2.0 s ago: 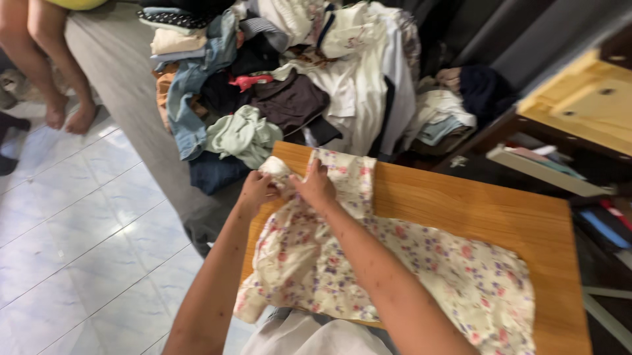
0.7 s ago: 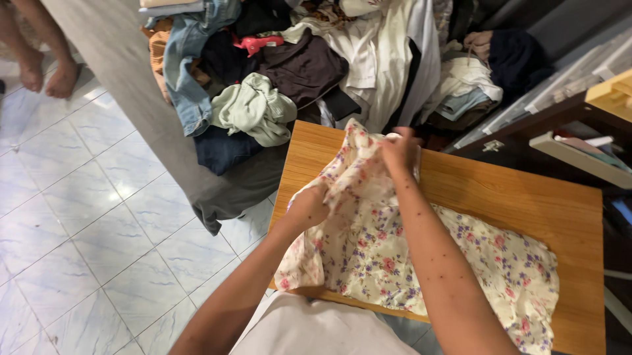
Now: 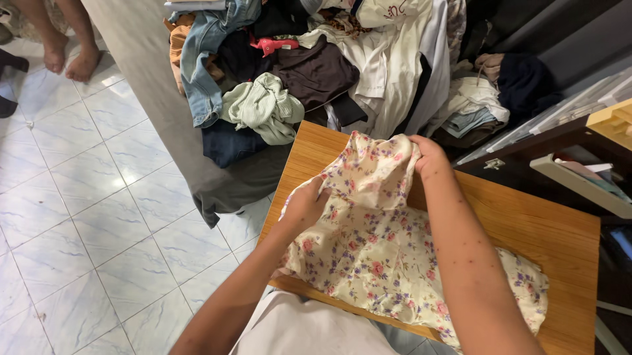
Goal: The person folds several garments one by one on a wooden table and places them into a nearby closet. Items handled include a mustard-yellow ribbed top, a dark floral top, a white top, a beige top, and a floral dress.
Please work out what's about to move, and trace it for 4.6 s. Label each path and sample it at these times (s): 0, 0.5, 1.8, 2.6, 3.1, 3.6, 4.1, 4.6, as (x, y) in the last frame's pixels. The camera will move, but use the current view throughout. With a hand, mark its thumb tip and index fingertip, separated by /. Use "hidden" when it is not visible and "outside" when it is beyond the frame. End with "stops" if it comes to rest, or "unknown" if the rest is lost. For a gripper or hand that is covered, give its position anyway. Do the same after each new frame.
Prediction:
cream floral dress: (390, 251) (389, 248) (393, 254) (383, 256) (385, 245) (390, 244) (397, 252) (407, 257)
left hand: (329, 191)/(320, 188) (298, 203)/(288, 181) (446, 258)/(446, 222) (360, 136)/(351, 125) (352, 137)/(347, 139) (405, 162)/(418, 155) (388, 264)/(430, 261) (411, 243)/(417, 217)
right hand: (405, 134)/(400, 135) (405, 143)/(428, 119) (485, 262)/(513, 249) (396, 181)/(407, 164) (378, 170)/(390, 144) (434, 113)/(427, 127) (482, 230)/(490, 236) (520, 277)/(561, 284)

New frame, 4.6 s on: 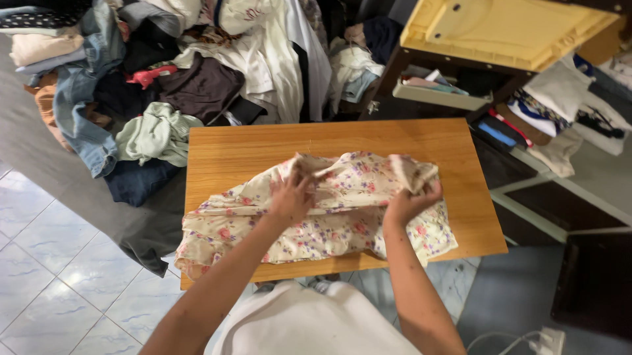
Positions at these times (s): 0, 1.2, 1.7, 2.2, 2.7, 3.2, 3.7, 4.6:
cream floral dress: (316, 212) (322, 217) (318, 208) (313, 189) (306, 186) (316, 177) (312, 187) (308, 182)
left hand: (315, 200)/(314, 178) (312, 260)/(314, 218) (302, 241)/(303, 210) (273, 247)/(269, 225) (251, 222)/(259, 211) (271, 174)/(267, 164) (196, 201)/(205, 187) (213, 176)/(208, 165)
right hand: (404, 188)/(430, 180) (376, 202)/(377, 179) (382, 244)/(372, 226) (406, 234)/(393, 210) (411, 220)/(404, 209) (415, 189)/(413, 189) (411, 190)/(410, 188) (399, 197)/(401, 189)

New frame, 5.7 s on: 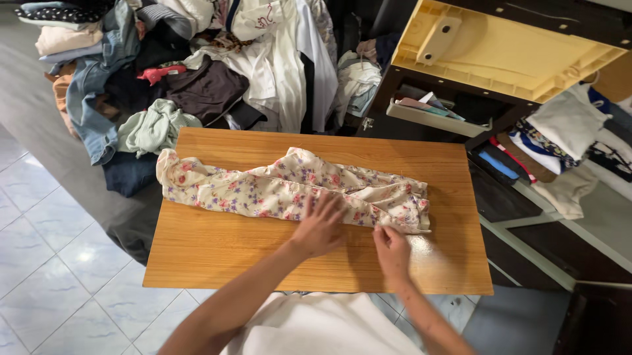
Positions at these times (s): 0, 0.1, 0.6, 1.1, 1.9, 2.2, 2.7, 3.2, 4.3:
cream floral dress: (296, 190) (296, 190) (313, 196) (309, 171) (263, 167) (263, 170) (270, 175) (262, 180) (277, 170)
left hand: (340, 239)/(344, 215) (352, 235)/(352, 201) (361, 240)/(368, 206) (286, 197)/(286, 181) (209, 159)/(209, 150) (200, 160)/(173, 143) (262, 169)/(263, 150) (269, 204)/(264, 165) (278, 200)/(266, 165)
right hand: (378, 228)/(381, 225) (382, 229)/(380, 227) (411, 208)/(421, 202) (298, 167)/(313, 151) (311, 208)/(304, 177) (305, 207)/(306, 185) (290, 171)/(306, 154) (313, 188)/(322, 188) (299, 177)/(314, 160)

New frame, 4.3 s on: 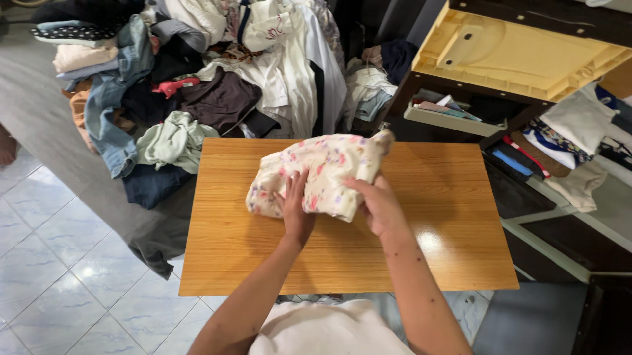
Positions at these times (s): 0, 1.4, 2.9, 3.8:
cream floral dress: (318, 176) (328, 203) (331, 182) (588, 188)
left hand: (317, 204)/(306, 172) (300, 250)/(323, 231) (329, 184)/(303, 177) (576, 172)/(559, 163)
right hand: (346, 181)/(354, 164) (351, 233)/(325, 228) (344, 181)/(365, 177) (624, 198)/(621, 195)

